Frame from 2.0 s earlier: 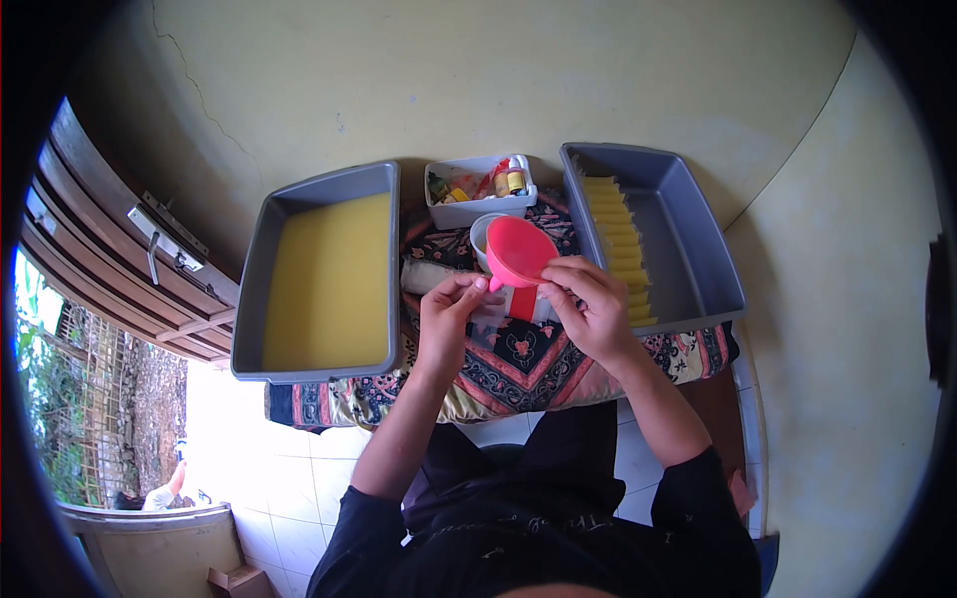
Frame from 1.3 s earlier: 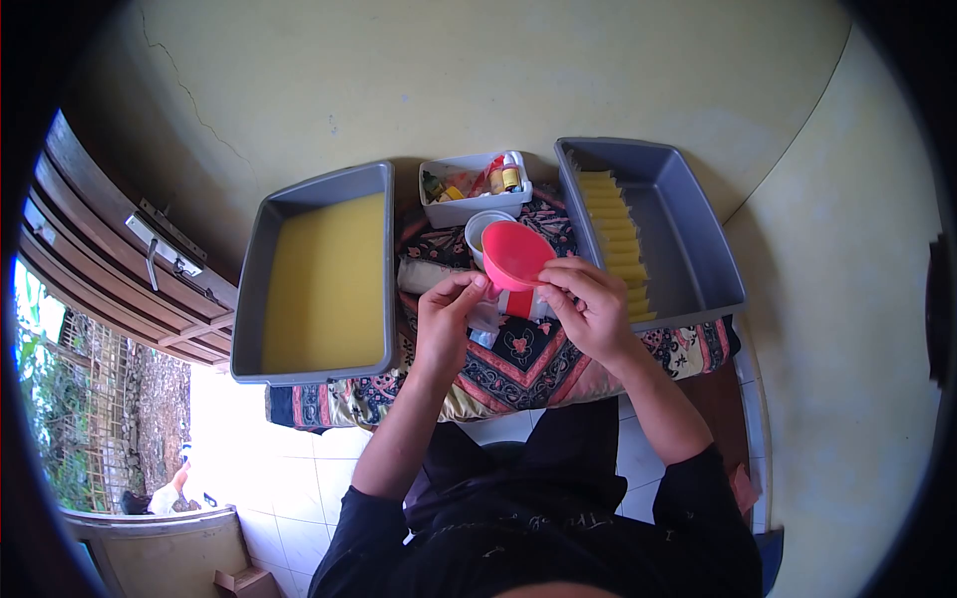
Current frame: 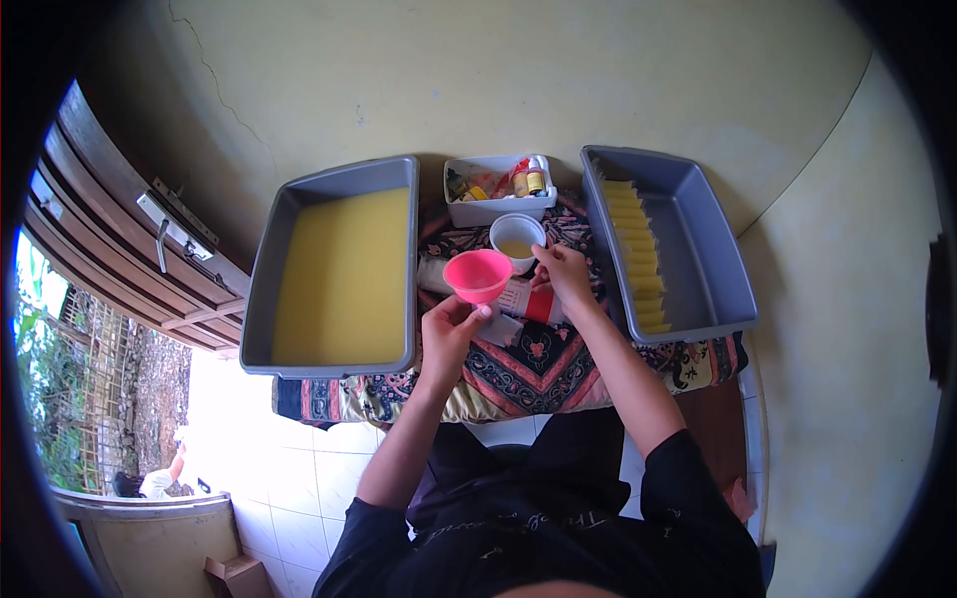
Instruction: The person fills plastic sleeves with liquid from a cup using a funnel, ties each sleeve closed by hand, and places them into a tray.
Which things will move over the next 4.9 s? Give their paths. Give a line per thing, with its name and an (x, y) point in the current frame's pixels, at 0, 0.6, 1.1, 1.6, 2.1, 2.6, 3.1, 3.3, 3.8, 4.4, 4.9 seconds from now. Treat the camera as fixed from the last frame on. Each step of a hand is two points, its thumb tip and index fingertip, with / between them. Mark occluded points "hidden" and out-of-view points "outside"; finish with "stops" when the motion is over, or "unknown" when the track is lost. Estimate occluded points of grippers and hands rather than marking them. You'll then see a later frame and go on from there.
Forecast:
pink funnel: (478, 277) (504, 281) (518, 269) (520, 265) (521, 261) (520, 258) (474, 240) (470, 240) (491, 241) (550, 210) (525, 241)
translucent plastic cup: (517, 242) (536, 218) (545, 201) (564, 201) (569, 203) (576, 204) (543, 230) (533, 244) (539, 267) stops
plastic sleeve: (498, 327) (509, 329) (518, 325) (518, 332) (518, 332) (518, 330) (496, 316) (493, 313) (497, 307) (503, 312) (495, 300)
left hand: (487, 305)/(485, 291) (510, 312)/(507, 299) (526, 296)/(522, 277) (528, 301)/(523, 277) (529, 298)/(524, 274) (529, 298)/(524, 274) (492, 276)/(486, 261) (487, 273)/(481, 257) (500, 274)/(493, 253) (497, 268)/(495, 262) (500, 264)/(498, 260)
right hand: (538, 243)/(541, 258) (563, 234)/(568, 248) (573, 229)/(585, 246) (585, 225)/(592, 244) (587, 222)/(594, 242) (587, 220)/(594, 241) (557, 230)/(555, 244) (544, 242)/(545, 255) (538, 255)/(560, 232) (556, 234)/(567, 227) (545, 257)/(546, 238)

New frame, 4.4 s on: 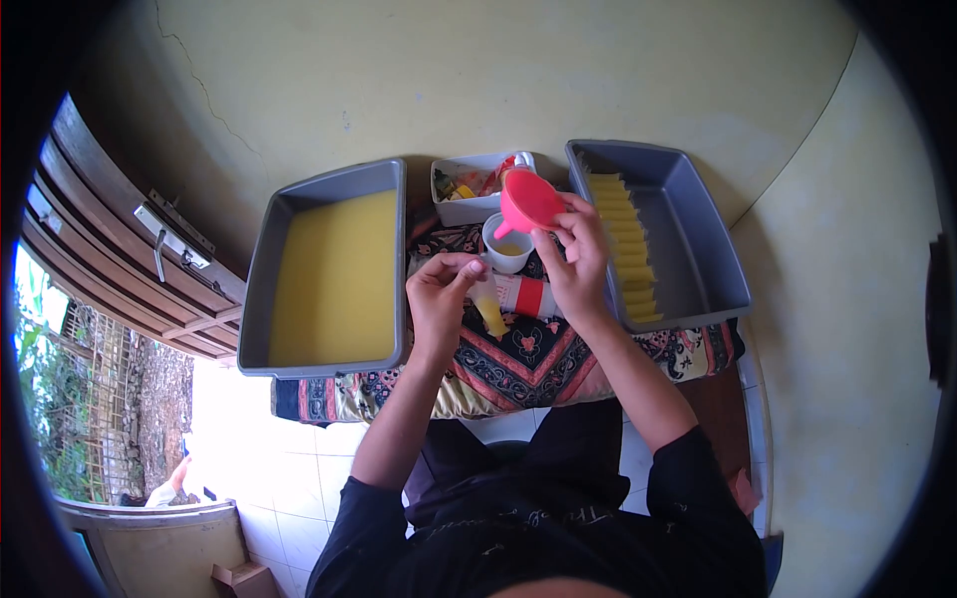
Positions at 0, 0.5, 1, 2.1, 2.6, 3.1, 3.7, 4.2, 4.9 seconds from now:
pink funnel: (528, 202) (509, 235) stops
plastic sleeve: (487, 305) (479, 294) (507, 300) (502, 314) (489, 322) (496, 325) (495, 312) (494, 301) (493, 311)
left hand: (480, 262)/(478, 257) (482, 258)/(480, 254) (459, 246)/(484, 242) (513, 285)/(517, 304) (506, 288)/(504, 299) (511, 295)/(508, 305) (496, 309)/(492, 300) (507, 306)/(504, 298) (502, 318)/(502, 308)
right hand: (535, 226)/(546, 218) (530, 251)/(530, 232) (506, 264)/(507, 258) (530, 273)/(519, 232) (525, 289)/(528, 283) (525, 272)/(535, 290) (541, 275)/(548, 295) (507, 291)/(512, 292) (509, 305)/(514, 306)

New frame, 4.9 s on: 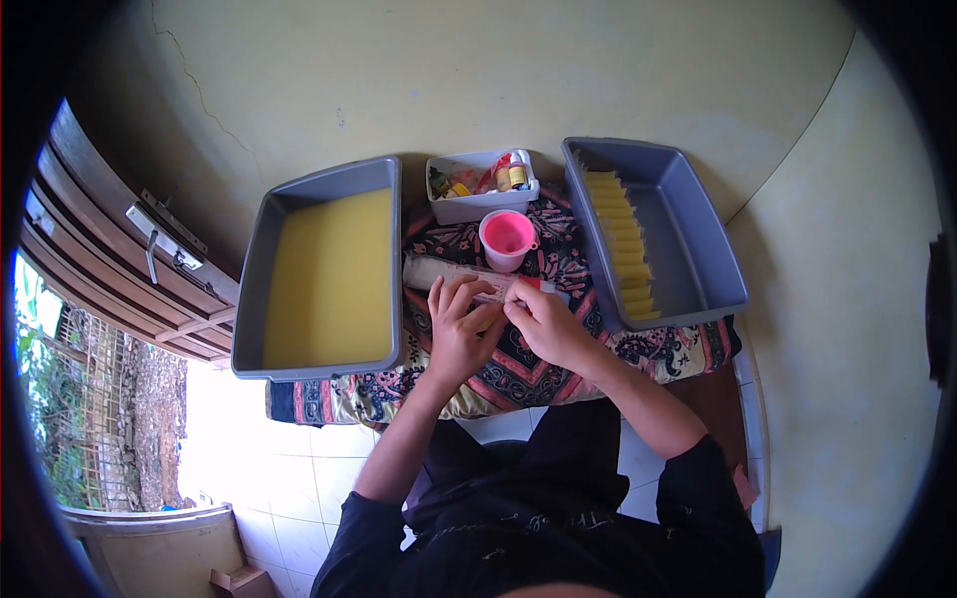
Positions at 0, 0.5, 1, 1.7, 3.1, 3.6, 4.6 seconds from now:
plastic sleeve: (492, 309) (494, 335) (507, 345) (509, 332) (505, 342) (509, 344) (523, 343)
left hand: (501, 317)/(501, 307) (508, 329)/(508, 315) (519, 325)/(514, 319) (519, 325)/(513, 316) (502, 331)/(505, 321) (505, 333)/(501, 322) (526, 346)/(506, 336)
right hand: (508, 304)/(513, 305) (518, 323)/(524, 324) (523, 323)/(533, 319) (524, 320)/(533, 313) (514, 318)/(513, 327) (515, 326)/(505, 311) (549, 309)/(548, 321)

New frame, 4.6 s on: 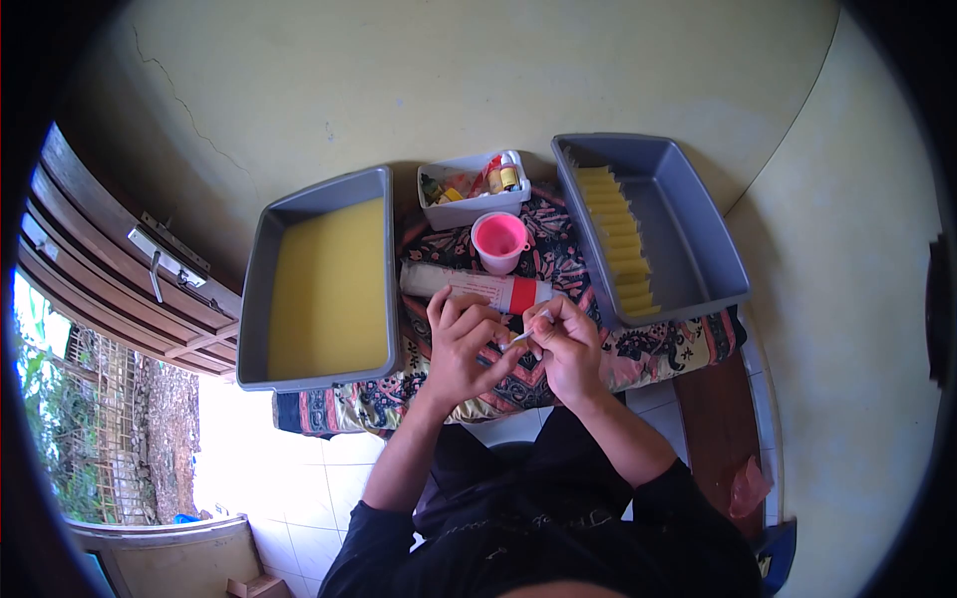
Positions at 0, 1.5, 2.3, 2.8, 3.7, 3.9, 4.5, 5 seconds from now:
plastic sleeve: (514, 345) (505, 334) (510, 340) (522, 341) (584, 292) (617, 292) (635, 264) (632, 281)
left hand: (518, 348)/(497, 339) (505, 317)/(497, 314) (513, 323)/(513, 313) (520, 328)/(518, 316) (536, 288)/(540, 286) (576, 287)/(575, 288) (613, 266)/(606, 262) (604, 269)/(601, 266)
right hand: (537, 310)/(538, 322) (516, 300)/(517, 308) (523, 293)/(525, 300) (522, 291)/(524, 300) (625, 283)/(619, 273) (652, 281)/(651, 274) (655, 266)/(656, 267) (649, 275)/(653, 274)

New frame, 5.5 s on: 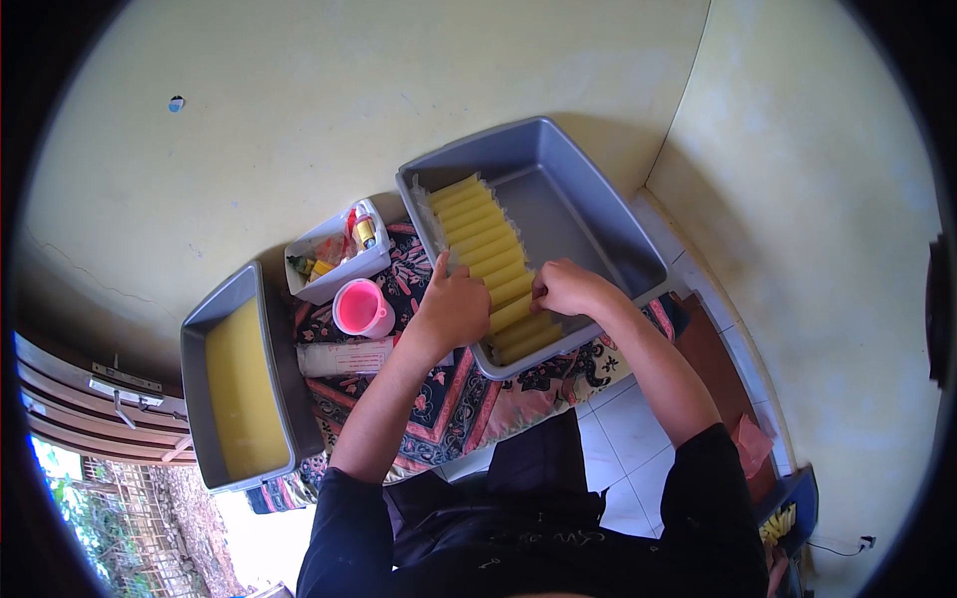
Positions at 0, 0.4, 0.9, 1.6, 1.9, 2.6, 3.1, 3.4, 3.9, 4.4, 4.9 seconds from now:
plastic sleeve: (511, 312) (514, 311) (513, 306) (516, 308) (513, 307) (515, 308) (515, 307) (515, 307) (510, 292) (513, 290) (501, 297)
left hand: (472, 311)/(478, 321) (482, 314)/(487, 317) (478, 311)/(469, 305) (479, 309)/(470, 306) (477, 305)/(475, 305) (485, 306)/(475, 306) (484, 306)/(476, 308) (490, 305)/(485, 304) stops
right hand: (535, 305)/(540, 296) (535, 306)/(539, 295) (532, 308)/(536, 296) (545, 300)/(537, 284) (542, 298)/(536, 276) (535, 304)/(532, 269) (534, 303)/(530, 269) (525, 309)/(531, 264) (516, 283)/(526, 269) (509, 272)/(511, 260) (536, 279)/(540, 250)

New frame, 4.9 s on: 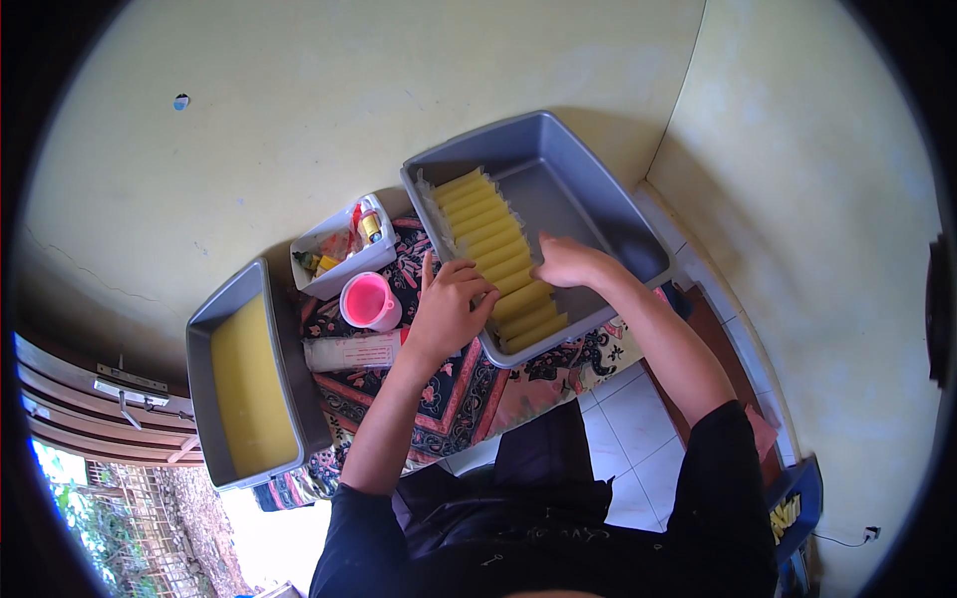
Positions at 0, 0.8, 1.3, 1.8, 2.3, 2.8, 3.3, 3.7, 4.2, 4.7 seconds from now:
plastic sleeve: hidden hidden hidden hidden (419, 345) (412, 358) (401, 349) (387, 330) (390, 381) (371, 409)
plastic sleeve: hidden hidden hidden hidden hidden hidden (412, 324) (380, 339) (365, 394) (359, 400)
left hand: (491, 293)/(489, 289) (453, 328)/(453, 310) (396, 383)/(392, 367) (417, 365)/(409, 339) (415, 346)/(417, 333) (417, 342)/(418, 339) (414, 345)/(416, 341) (414, 350)/(424, 339) (398, 406)/(398, 402) (375, 387)/(360, 366)
right hand: (541, 269)/(544, 241) (513, 285)/(513, 248) (411, 372)/(411, 348) (432, 345)/(435, 333) (421, 335)/(429, 333) (407, 338)/(418, 343) (418, 305)/(420, 313) (453, 264)/(441, 276) (441, 291)/(430, 309) (383, 359)/(376, 324)

